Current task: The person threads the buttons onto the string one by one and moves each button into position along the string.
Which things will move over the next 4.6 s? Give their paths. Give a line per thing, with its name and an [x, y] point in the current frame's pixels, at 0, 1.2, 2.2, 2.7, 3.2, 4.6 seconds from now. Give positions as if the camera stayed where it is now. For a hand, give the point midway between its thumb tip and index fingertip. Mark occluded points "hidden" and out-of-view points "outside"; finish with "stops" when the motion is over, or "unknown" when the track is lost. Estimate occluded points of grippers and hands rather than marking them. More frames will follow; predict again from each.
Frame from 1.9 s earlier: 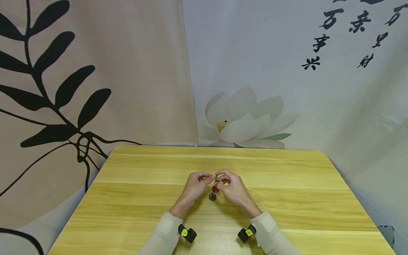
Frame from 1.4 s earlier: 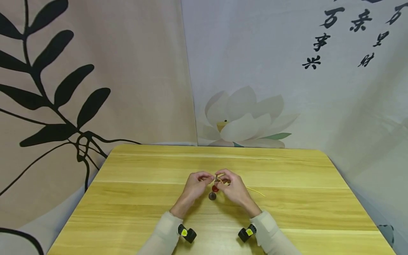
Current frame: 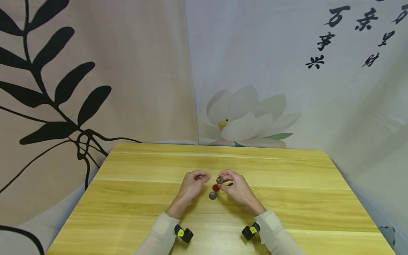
gray round button: [220, 181] [223, 181] [225, 182] [226, 185] [227, 188] [229, 188]
right hand: [215, 181] [218, 182] [221, 183] [221, 185] [222, 188] [225, 189]

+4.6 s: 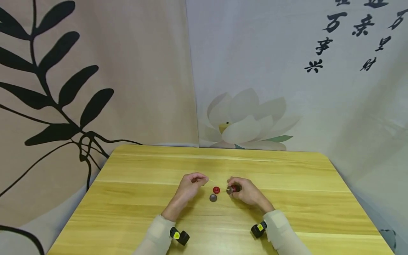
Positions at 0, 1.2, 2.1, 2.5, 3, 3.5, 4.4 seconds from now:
thin yellow string: [222, 186] [221, 185] [221, 182] [222, 182] [225, 182] [234, 186] [236, 187]
left hand: [204, 179] [207, 178] [210, 177] [210, 178] [211, 178] [210, 188] [211, 195]
right hand: [225, 191] [221, 182] [213, 183] [215, 181] [218, 182] [223, 178] [228, 178]

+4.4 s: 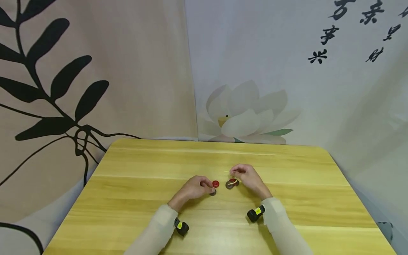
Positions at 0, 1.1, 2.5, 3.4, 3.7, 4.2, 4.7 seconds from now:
gray round button: [213, 193] [212, 192] [212, 190] [209, 182] [208, 180] [206, 178] [205, 174]
left hand: [210, 189] [209, 191] [208, 188] [205, 181] [203, 179] [201, 176] [200, 172]
right hand: [227, 172] [228, 174] [228, 173] [223, 172] [220, 172] [219, 174] [217, 176]

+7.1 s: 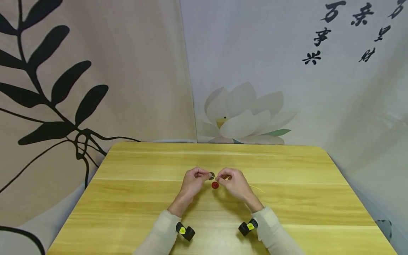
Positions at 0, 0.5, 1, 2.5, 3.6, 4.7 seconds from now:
thin yellow string: [229, 178] [248, 185] [248, 185] [246, 184] [244, 183] [243, 183]

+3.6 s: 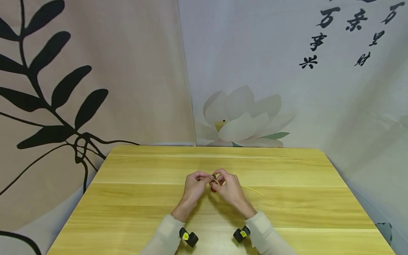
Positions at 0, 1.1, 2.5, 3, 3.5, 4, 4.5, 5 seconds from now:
thin yellow string: [243, 186] [242, 186] [244, 187] [247, 188] [227, 182] stops
right hand: [208, 179] [208, 182] [209, 180] [211, 180] [211, 182] [212, 182] [213, 184] [214, 186]

